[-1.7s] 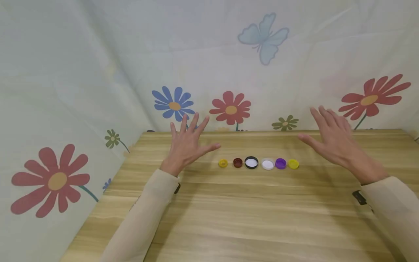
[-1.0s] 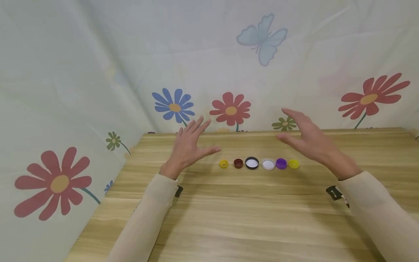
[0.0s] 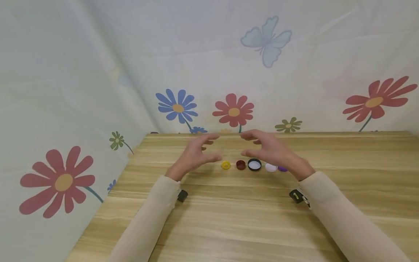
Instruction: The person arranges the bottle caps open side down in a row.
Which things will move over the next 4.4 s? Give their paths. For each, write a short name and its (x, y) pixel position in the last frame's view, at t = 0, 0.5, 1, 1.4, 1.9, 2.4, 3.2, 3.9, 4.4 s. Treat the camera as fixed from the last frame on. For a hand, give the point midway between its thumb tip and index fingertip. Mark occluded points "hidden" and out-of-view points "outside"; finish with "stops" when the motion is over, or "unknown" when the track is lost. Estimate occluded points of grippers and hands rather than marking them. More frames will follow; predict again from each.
small orange-yellow bottle cap: (226, 165) (226, 165) (226, 165) (226, 164) (226, 165) (225, 162) (226, 156) stops
left hand: (216, 146) (216, 150) (218, 158) (220, 161) (221, 163) (219, 161) (219, 157) stops
right hand: (236, 144) (226, 153) (223, 158) (223, 163) (222, 165) (222, 162) (224, 158) (224, 153) (224, 153)

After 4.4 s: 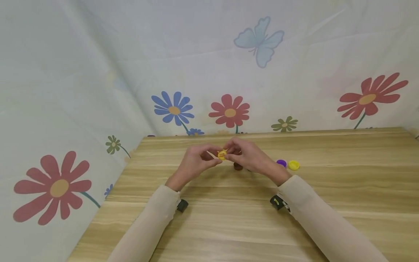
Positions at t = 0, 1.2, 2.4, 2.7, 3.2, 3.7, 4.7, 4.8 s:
small orange-yellow bottle cap: (222, 155) (219, 168) (219, 179) (219, 179) (217, 181) stops
left hand: (217, 155) (213, 168) (213, 180) (213, 180) (213, 180) (212, 181) (213, 177) (214, 175)
right hand: (220, 154) (218, 168) (218, 177) (219, 178) (217, 179) (217, 180) (214, 178) (215, 175)

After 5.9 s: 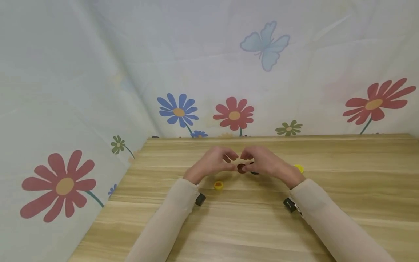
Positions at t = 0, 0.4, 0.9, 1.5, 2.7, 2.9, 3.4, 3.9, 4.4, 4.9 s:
dark red bottle cap: (242, 168) (241, 168) (241, 168) (239, 165) (235, 160) (235, 159) (236, 159) (235, 159) (235, 158) (233, 164)

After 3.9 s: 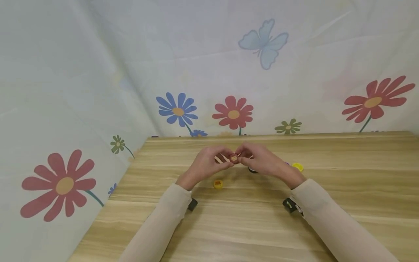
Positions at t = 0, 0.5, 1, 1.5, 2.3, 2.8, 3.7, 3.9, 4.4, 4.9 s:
dark red bottle cap: (234, 158) (234, 157) (232, 163) (233, 172) (234, 179) (235, 181) (234, 184) stops
left hand: (229, 160) (229, 159) (227, 165) (227, 171) (229, 179) (229, 181) (228, 183) (228, 183) (233, 167) (243, 160)
right hand: (232, 157) (232, 159) (229, 164) (230, 172) (231, 179) (232, 182) (232, 183) (231, 183) (238, 166) (247, 160)

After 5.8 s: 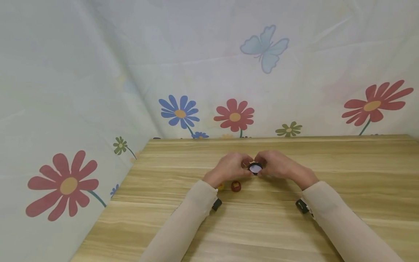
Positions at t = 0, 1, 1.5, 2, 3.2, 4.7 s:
black bottle cap with white liner: (255, 168) (249, 160) (250, 158) stops
left hand: (248, 167) (242, 161) (242, 160) (244, 159) stops
right hand: (251, 167) (248, 160) (250, 160) (250, 157) (251, 157) (249, 161)

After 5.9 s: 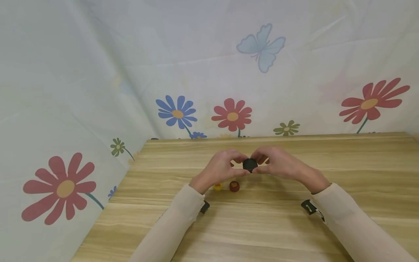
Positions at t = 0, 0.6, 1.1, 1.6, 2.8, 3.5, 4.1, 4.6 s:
black bottle cap with white liner: (250, 164) (250, 166) (249, 167) (249, 168) (250, 173) (250, 180) (250, 183) (249, 184)
left hand: (244, 166) (243, 167) (243, 168) (242, 169) (244, 174) (244, 180) (243, 183) (243, 184)
right hand: (247, 166) (247, 167) (246, 168) (246, 169) (247, 173) (247, 180) (247, 183) (248, 184)

